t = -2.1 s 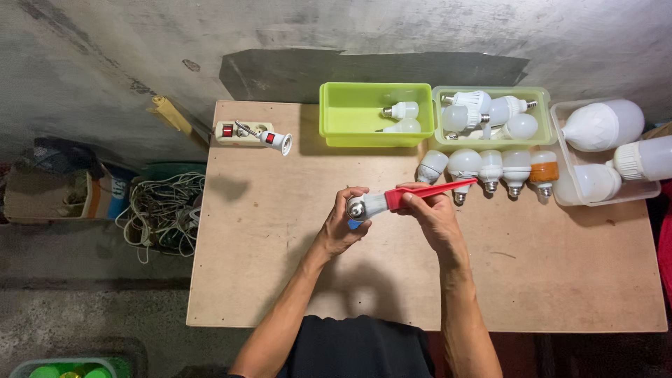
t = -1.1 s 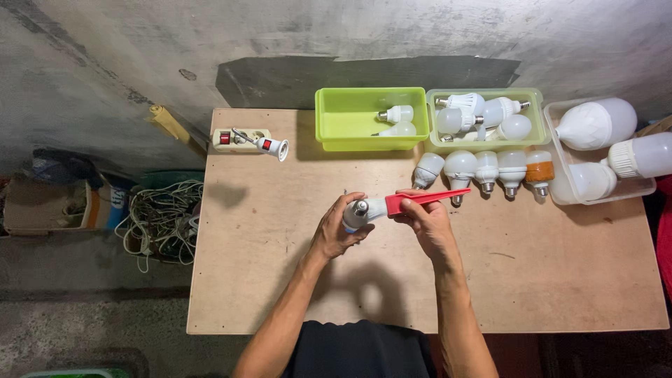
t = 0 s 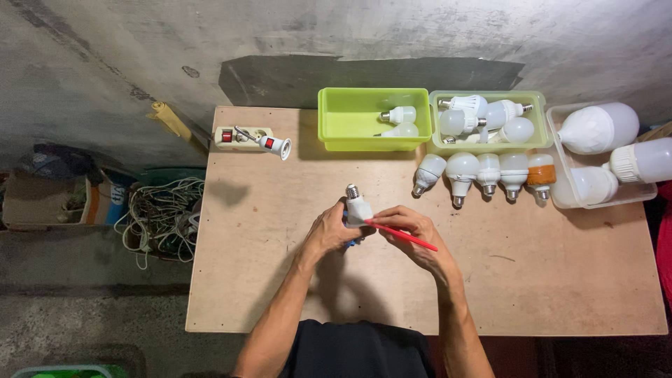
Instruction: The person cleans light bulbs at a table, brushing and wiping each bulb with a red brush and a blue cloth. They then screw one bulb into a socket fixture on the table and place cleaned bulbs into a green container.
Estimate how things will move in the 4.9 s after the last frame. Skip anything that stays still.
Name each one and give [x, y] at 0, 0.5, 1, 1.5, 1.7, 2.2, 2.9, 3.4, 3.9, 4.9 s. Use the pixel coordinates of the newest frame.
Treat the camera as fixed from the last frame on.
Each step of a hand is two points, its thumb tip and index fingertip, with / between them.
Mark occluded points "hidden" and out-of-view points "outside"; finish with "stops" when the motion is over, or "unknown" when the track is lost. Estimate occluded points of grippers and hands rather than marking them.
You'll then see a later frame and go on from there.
white light bulb: [357, 209] [353, 207] [354, 205] [356, 210] [352, 211] [355, 211] [354, 208] [357, 202] [356, 202] [344, 199]
red brush: [398, 234] [413, 222] [401, 225] [419, 200] [413, 199] [412, 202] [409, 213] [404, 213] [402, 208] [410, 211]
left hand: [370, 230]/[353, 208] [360, 224]/[356, 202] [368, 220]/[348, 185] [368, 220]/[358, 189] [368, 218]/[351, 186] [364, 214]/[349, 190] [374, 221]/[364, 224] [373, 222]/[346, 191] [365, 223]/[352, 189] [326, 201]/[347, 191]
right hand: [386, 233]/[374, 220] [392, 217]/[382, 205] [384, 225]/[376, 214] [406, 200]/[401, 194] [402, 202]/[396, 198] [399, 207]/[393, 201] [390, 219]/[385, 210] [385, 216]/[379, 209] [388, 204]/[385, 192] [387, 220]/[380, 215]

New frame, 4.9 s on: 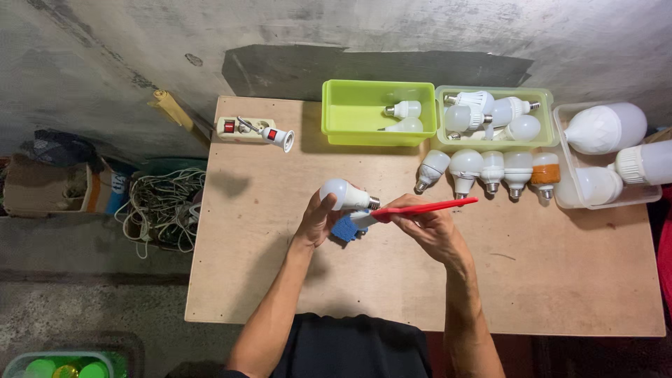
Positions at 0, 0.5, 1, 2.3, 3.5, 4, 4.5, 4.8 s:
white light bulb: [348, 196] [360, 219] [351, 207] [353, 208] [363, 214] [360, 217] [362, 223] [359, 217]
red brush: [414, 210] [414, 202] [400, 213] [429, 195] [423, 210] [417, 214] [425, 216] [427, 215]
left hand: [330, 197]/[351, 188] [343, 195]/[360, 193] [352, 190]/[358, 192] [351, 194]/[361, 187] [358, 208]/[363, 203] [351, 201]/[369, 203] [357, 206]/[373, 204] [366, 219]/[366, 203]
right hand: [391, 219]/[383, 213] [399, 207]/[395, 199] [377, 225]/[370, 218] [412, 197]/[409, 189] [403, 204]/[405, 193] [400, 212]/[399, 201] [401, 213]/[400, 202] [406, 216]/[401, 204]

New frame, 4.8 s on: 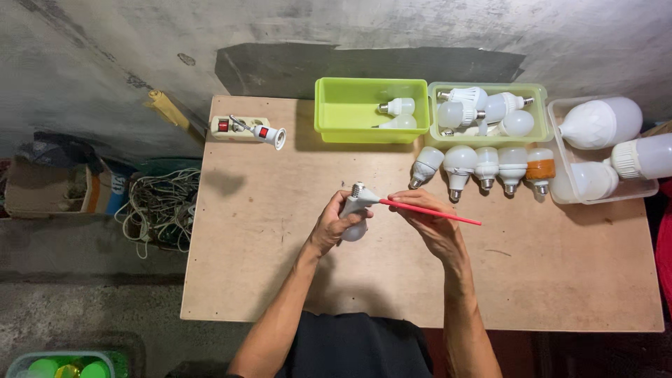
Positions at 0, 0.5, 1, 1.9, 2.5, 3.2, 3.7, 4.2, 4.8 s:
white light bulb: [354, 214] [356, 205] [347, 205] [351, 208] [323, 217] [325, 222] [339, 218] stops
red brush: [420, 210] [416, 192] [388, 220] [414, 192] [381, 212] [369, 184] stops
blue cloth: [348, 222] [348, 222] [348, 222] [348, 222] [348, 222] [332, 195] [354, 222] [360, 205] [362, 204]
left hand: [360, 216]/[361, 200] [350, 221]/[366, 195] [352, 215]/[351, 191] [361, 218]/[360, 191] [324, 211]/[327, 205] [332, 215]/[336, 211] [343, 212]/[334, 205] [353, 217]/[352, 206] [345, 211]/[349, 203]
right hand: [399, 212]/[394, 200] [403, 199]/[397, 193] [384, 221]/[371, 203] [406, 197]/[399, 195] [382, 220]/[388, 205] [350, 218]/[335, 193] [363, 219]/[357, 208] [369, 212]/[365, 194] [368, 212]/[364, 191]

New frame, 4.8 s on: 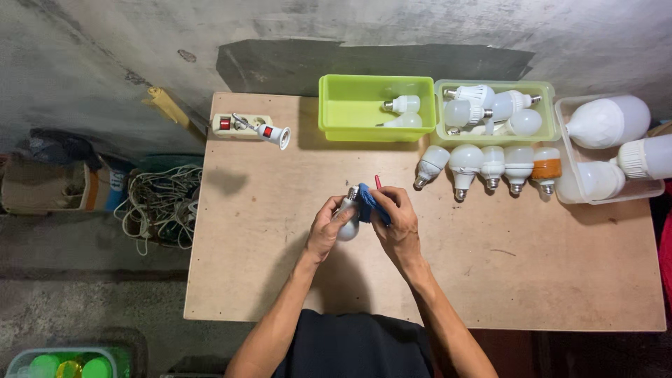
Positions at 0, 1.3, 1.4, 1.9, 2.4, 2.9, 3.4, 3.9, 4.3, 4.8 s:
blue cloth: [370, 204] [365, 198] [369, 197] [374, 214] [372, 212] [371, 198] [367, 205] [385, 228] [384, 189] [371, 209]
left hand: [351, 209]/[354, 201] [354, 203]/[361, 190] [355, 205]/[361, 191] [364, 219]/[355, 194] [354, 226]/[360, 204] [361, 218]/[356, 198] [344, 197]/[355, 199] [362, 222]/[357, 199] [349, 202]/[360, 211] [345, 201]/[361, 194]
right hand: [374, 211]/[370, 190] [370, 214]/[363, 188] [370, 209]/[368, 185] [378, 217]/[373, 195] [383, 223]/[367, 206] [378, 219]/[362, 198] [371, 218]/[360, 197] [386, 215]/[371, 212] [389, 184]/[380, 168] [367, 215]/[365, 198]

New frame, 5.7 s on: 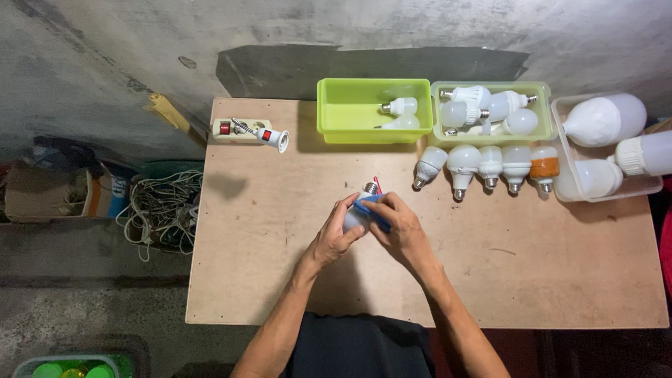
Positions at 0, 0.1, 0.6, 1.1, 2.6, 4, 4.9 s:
white light bulb: [357, 214] [359, 210] [361, 209] [360, 208] [344, 217] [352, 222] [353, 210]
left hand: [368, 228]/[357, 192] [368, 230]/[352, 192] [367, 228]/[359, 194] [370, 230]/[358, 191] [335, 196]/[343, 191] [370, 233]/[358, 208] [367, 224]/[352, 192]
right hand: [371, 222]/[364, 202] [373, 220]/[368, 199] [371, 222]/[367, 199] [367, 219]/[365, 198] [360, 217]/[359, 207] [369, 228]/[366, 216] [374, 211]/[374, 197]

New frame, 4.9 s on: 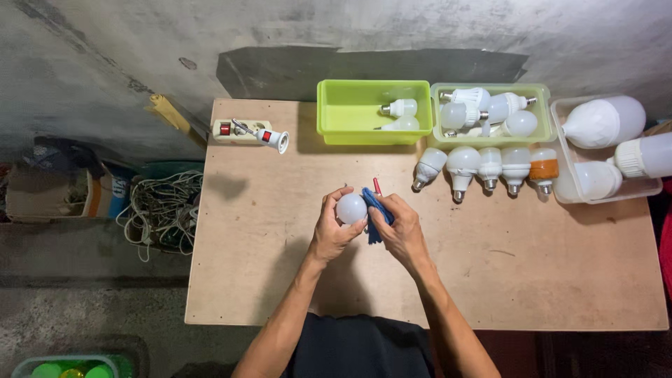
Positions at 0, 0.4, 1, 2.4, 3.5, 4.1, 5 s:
blue cloth: [376, 215] [360, 226] [356, 206] [369, 211] [373, 203] [365, 202] [383, 202]
left hand: [365, 223]/[350, 191] [351, 205]/[342, 190] [340, 211]/[348, 186] [365, 210]/[354, 191] [351, 226]/[356, 203] [361, 223]/[350, 202] [371, 217]/[360, 194]
right hand: [372, 209]/[372, 196] [358, 227]/[359, 212] [352, 211]/[354, 193] [366, 210]/[372, 185] [365, 211]/[365, 195] [358, 220]/[354, 195] [373, 212]/[374, 189]

